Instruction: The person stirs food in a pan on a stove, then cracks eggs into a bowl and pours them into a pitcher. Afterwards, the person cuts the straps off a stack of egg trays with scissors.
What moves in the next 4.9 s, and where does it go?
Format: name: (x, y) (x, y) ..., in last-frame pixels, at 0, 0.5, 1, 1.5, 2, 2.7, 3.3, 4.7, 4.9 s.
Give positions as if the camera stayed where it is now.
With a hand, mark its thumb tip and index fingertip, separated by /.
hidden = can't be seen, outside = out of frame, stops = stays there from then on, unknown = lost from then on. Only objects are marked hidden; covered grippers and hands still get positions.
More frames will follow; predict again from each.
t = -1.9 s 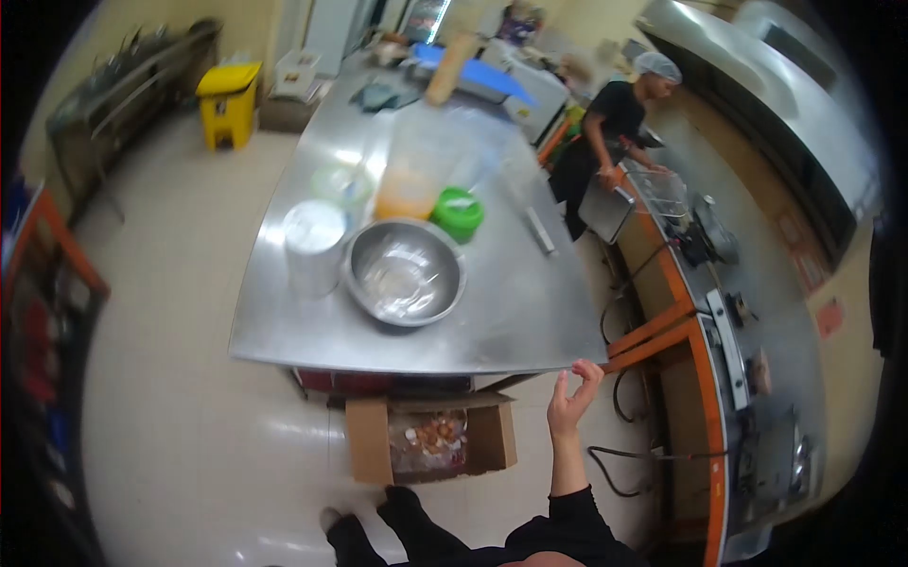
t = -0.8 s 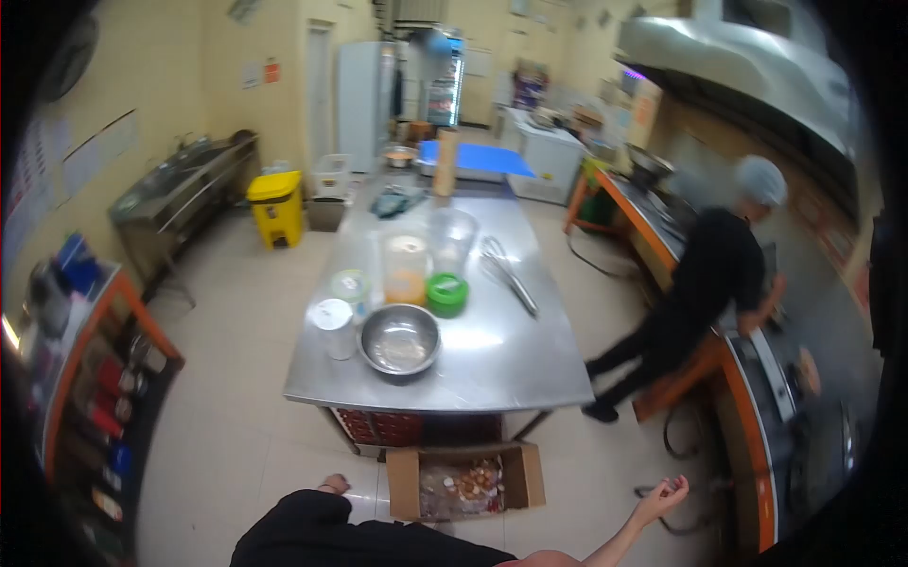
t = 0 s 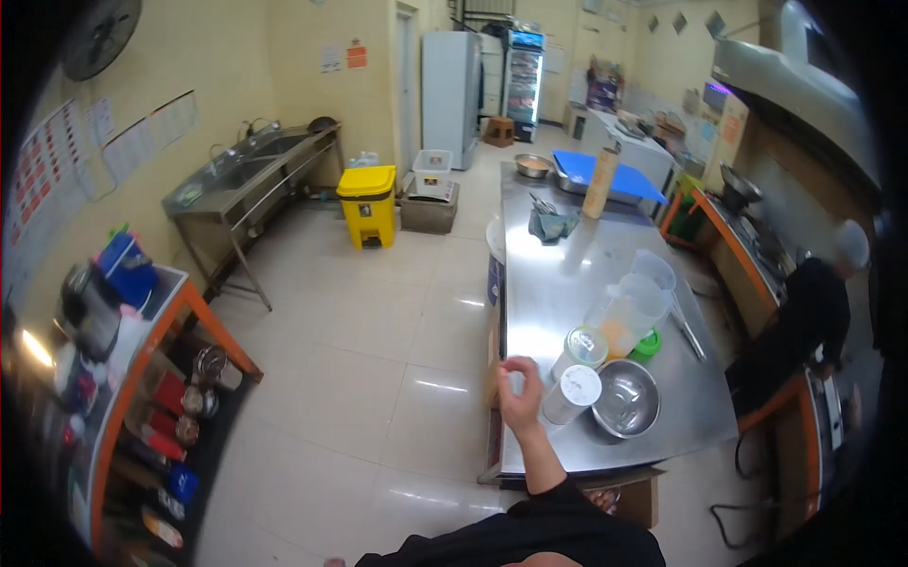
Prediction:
metal scissors: (543, 206) (543, 206) (545, 215) (559, 217) (466, 358) outside outside (627, 517) (629, 471)
clear jar with white lid: (572, 394) (572, 394) (572, 394) (572, 394) (572, 394) (576, 398) (586, 414) (688, 398) (688, 398)
left hand: (342, 555)/(342, 557) (340, 383)/(338, 384) (372, 282)/(371, 285) (405, 263)/(403, 266) (456, 293)/(453, 301) (554, 409)/(605, 392) (581, 434)/(615, 391) (638, 500)/(636, 492) (563, 494)/(553, 487)
right hand: (506, 369)/(512, 361) (522, 234)/(526, 231) (541, 197)/(544, 193) (546, 196)/(552, 190) (460, 298)/(479, 304) outside outside (630, 525)/(637, 511) (606, 490)/(614, 471)

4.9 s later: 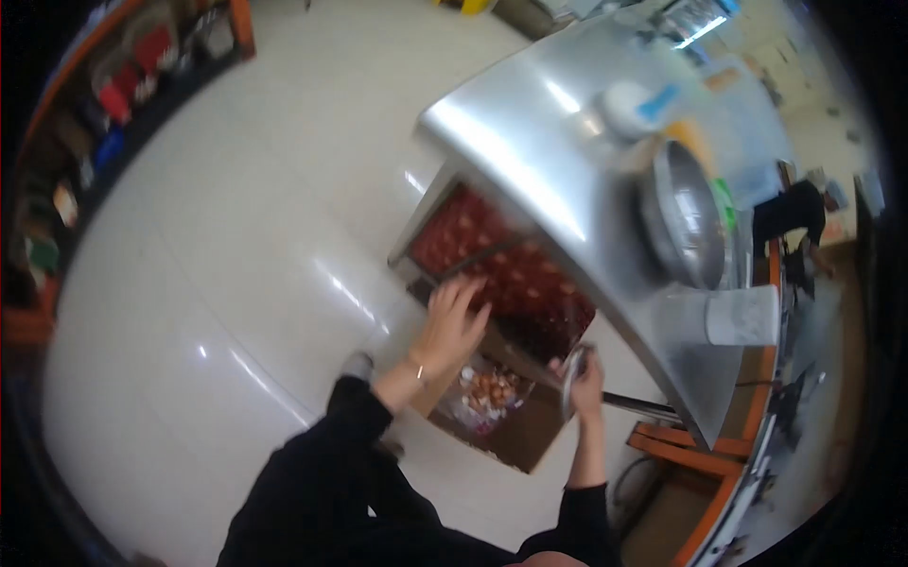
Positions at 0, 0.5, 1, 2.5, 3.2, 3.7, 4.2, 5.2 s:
metal scissors: (573, 376) (597, 285) (595, 286) (591, 258) (606, 271) (595, 282) (579, 271) (598, 260)
dark plastic strap: hidden (474, 257) (474, 257) (474, 257) (494, 254) (475, 257) (468, 260) (484, 257)
left hand: (489, 312)/(483, 284) (544, 237)/(543, 205) (554, 214)/(553, 204) (542, 221)/(548, 211) (499, 272)/(502, 260) (530, 229)/(534, 212) (514, 246)/(520, 234) (524, 240)/(522, 231)
right hand: (550, 367)/(578, 347) (582, 283)/(601, 275) (585, 272)/(591, 276) (572, 245)/(588, 243) (632, 263)/(605, 265) (629, 267)/(584, 272) (615, 253)/(563, 261) (631, 243)/(592, 251)

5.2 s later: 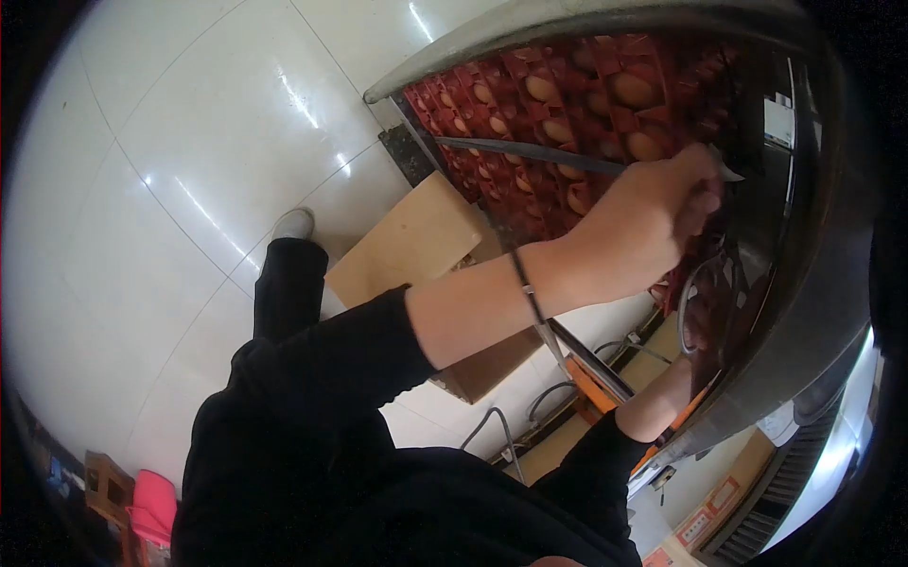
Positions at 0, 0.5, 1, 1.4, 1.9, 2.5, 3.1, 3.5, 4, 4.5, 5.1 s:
metal scissors: (719, 272) (726, 253) (725, 269) (618, 369) (611, 378) (635, 373) hidden hidden hidden hidden hidden
dark plastic strap: (539, 153) (526, 149) (474, 148) (477, 169) (295, 158) (317, 127) stops
left hand: (701, 222)/(709, 207) (704, 199)/(705, 193) (702, 149)/(703, 121) (583, 218)/(592, 200) (349, 176)/(353, 150) unknown
right hand: (761, 279)/(724, 260) (770, 251)/(719, 224) (770, 295)/(713, 252) (656, 398)/(595, 360) (612, 360)/(623, 358) (668, 337)/(677, 331) unknown

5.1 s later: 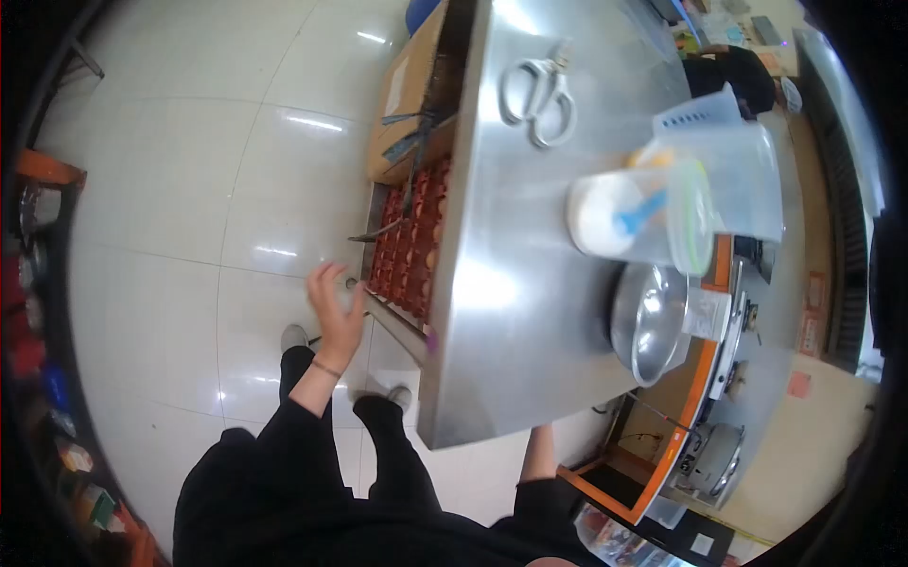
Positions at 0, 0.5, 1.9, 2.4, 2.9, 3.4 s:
empty red egg tray: hidden hidden (589, 321) (564, 319) hidden hidden
left hand: (359, 287)/(341, 265) (397, 444)/(386, 437) (455, 464)/(451, 461) (456, 456)/(452, 454) (452, 458)/(445, 454) (446, 433)/(439, 429)
right hand: (550, 366)/(551, 360) (598, 313)/(596, 301) (604, 324)/(597, 319) (586, 316)/(583, 315) (554, 333)/(561, 326) (642, 421)/(659, 405)

